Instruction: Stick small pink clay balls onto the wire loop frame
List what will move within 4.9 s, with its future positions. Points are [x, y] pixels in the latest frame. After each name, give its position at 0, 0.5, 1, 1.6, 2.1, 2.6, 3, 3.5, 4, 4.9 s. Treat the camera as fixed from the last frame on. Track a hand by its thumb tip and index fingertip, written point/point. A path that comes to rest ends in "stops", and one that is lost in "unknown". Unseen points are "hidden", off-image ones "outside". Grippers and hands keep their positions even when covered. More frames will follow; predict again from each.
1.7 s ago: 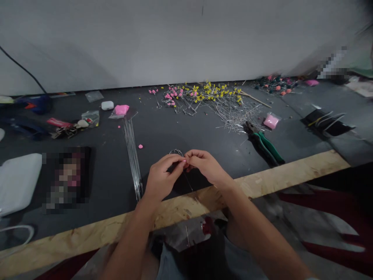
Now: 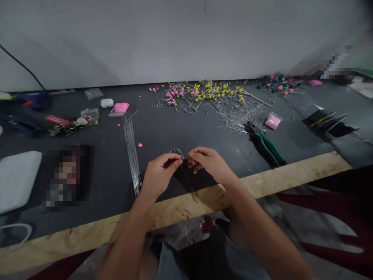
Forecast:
small pink clay ball: [182, 158] [173, 185] [173, 185] [190, 147] [204, 136] [194, 147] [182, 159] [184, 160] hidden hidden
left hand: [181, 161]/[181, 159] [166, 158]/[166, 155] [168, 157]/[168, 156] [170, 157]/[171, 155] [173, 159]/[173, 155] [173, 158]/[173, 156] [181, 162]/[182, 159] [182, 163]/[184, 158] [177, 159]/[179, 153] [177, 162]/[180, 162]
right hand: [190, 155]/[188, 158] [183, 183]/[178, 177] [173, 188]/[172, 181] [190, 149]/[189, 149] [204, 136]/[203, 134] [207, 132]/[205, 134] [183, 158]/[178, 161] [184, 160]/[181, 163] [184, 161]/[177, 158] [186, 152]/[183, 150]

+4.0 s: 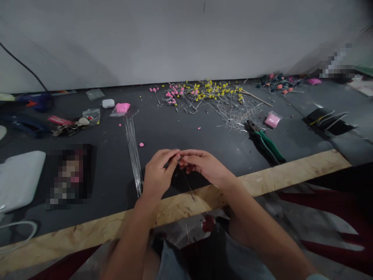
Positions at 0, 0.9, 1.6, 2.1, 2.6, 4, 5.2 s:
wire loop frame with stem: [183, 170] [183, 170] [180, 164] [177, 165] [177, 165] [175, 168] [175, 168]
tiny pink clay ball: [199, 128] [199, 128] [199, 128] [199, 128] [199, 128] [198, 131] [184, 157]
left hand: [177, 157]/[180, 152] [177, 161]/[181, 161] [177, 160]/[180, 160] [176, 160]/[178, 160] [176, 161]/[177, 161] [165, 161]/[167, 159] [143, 147]/[139, 142]
right hand: [184, 159]/[178, 157] [186, 151]/[183, 149] [183, 156]/[180, 153] [182, 156]/[181, 154] [182, 156]/[181, 154] [200, 130]/[200, 130] [187, 156]/[186, 153]

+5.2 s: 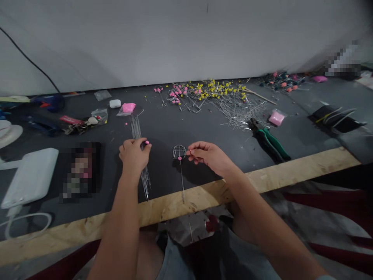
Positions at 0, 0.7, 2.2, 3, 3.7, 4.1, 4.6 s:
small pink clay lump: [147, 142] [183, 158] [155, 151] stops
tiny pink clay ball: [188, 152] [187, 160] [187, 155] [187, 157] [186, 157] hidden hidden
left hand: [149, 145]/[145, 140] [182, 161]/[183, 155] [155, 151]/[157, 146] [178, 157]/[178, 155] [182, 161]/[185, 157] [185, 159]/[190, 156] [165, 150]/[166, 150]
right hand: [192, 152]/[190, 150] [186, 159]/[182, 160] [188, 156]/[188, 158] [190, 158]/[187, 156] [188, 157]/[188, 161] [187, 155]/[187, 160] [191, 149]/[192, 152]

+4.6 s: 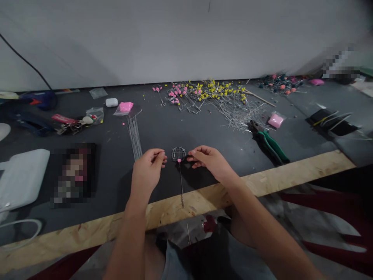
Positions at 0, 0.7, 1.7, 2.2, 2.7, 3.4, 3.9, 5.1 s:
tiny pink clay ball: hidden hidden hidden [184, 156] [185, 153] [187, 149] [182, 147] [181, 151]
left hand: [165, 153]/[166, 152] [167, 147]/[167, 147] [183, 157]/[186, 150] [182, 158]/[185, 155] [180, 157]/[180, 155] [168, 154]/[169, 151] [165, 150]/[167, 149] [171, 150]/[172, 150]
right hand: [191, 152]/[192, 155] [186, 143]/[188, 145] [184, 153]/[182, 154] [184, 156]/[182, 157] [184, 158]/[181, 158] [186, 150]/[186, 150] [183, 147]/[182, 150] [181, 151]/[182, 151]

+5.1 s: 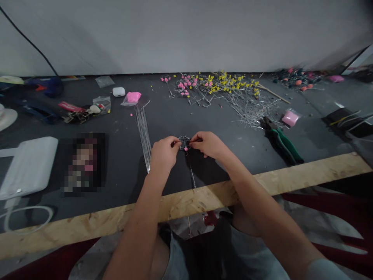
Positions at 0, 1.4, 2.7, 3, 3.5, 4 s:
left hand: [180, 143]/[181, 143] [186, 140]/[184, 142] [178, 141]/[177, 141] [186, 152]/[186, 152] [195, 161]/[196, 159] [175, 144]/[173, 142]
right hand: [190, 145]/[191, 145] [195, 139]/[192, 141] [202, 152]/[194, 144] [197, 153]/[193, 154] [195, 157]/[196, 164] [194, 159]/[193, 158]

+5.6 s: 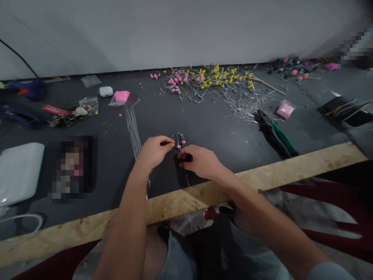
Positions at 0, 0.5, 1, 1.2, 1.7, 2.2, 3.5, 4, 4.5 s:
wire loop frame with stem: [180, 150] [180, 150] [180, 150] [180, 150] [183, 145] stops
small pink clay ball: [179, 146] [179, 146] [179, 146] [179, 146] [181, 141] stops
small pink clay lump: [152, 146] [152, 146] [152, 146] [152, 146] [152, 146] [152, 146] [190, 159] [204, 147] [204, 146]
left hand: [174, 145]/[175, 145] [175, 145]/[175, 145] [174, 145]/[173, 143] [172, 144]/[172, 143] [148, 142]/[148, 138] [140, 146]/[141, 140] [190, 163]/[191, 160] [180, 156]/[184, 153] [194, 176]/[195, 168]

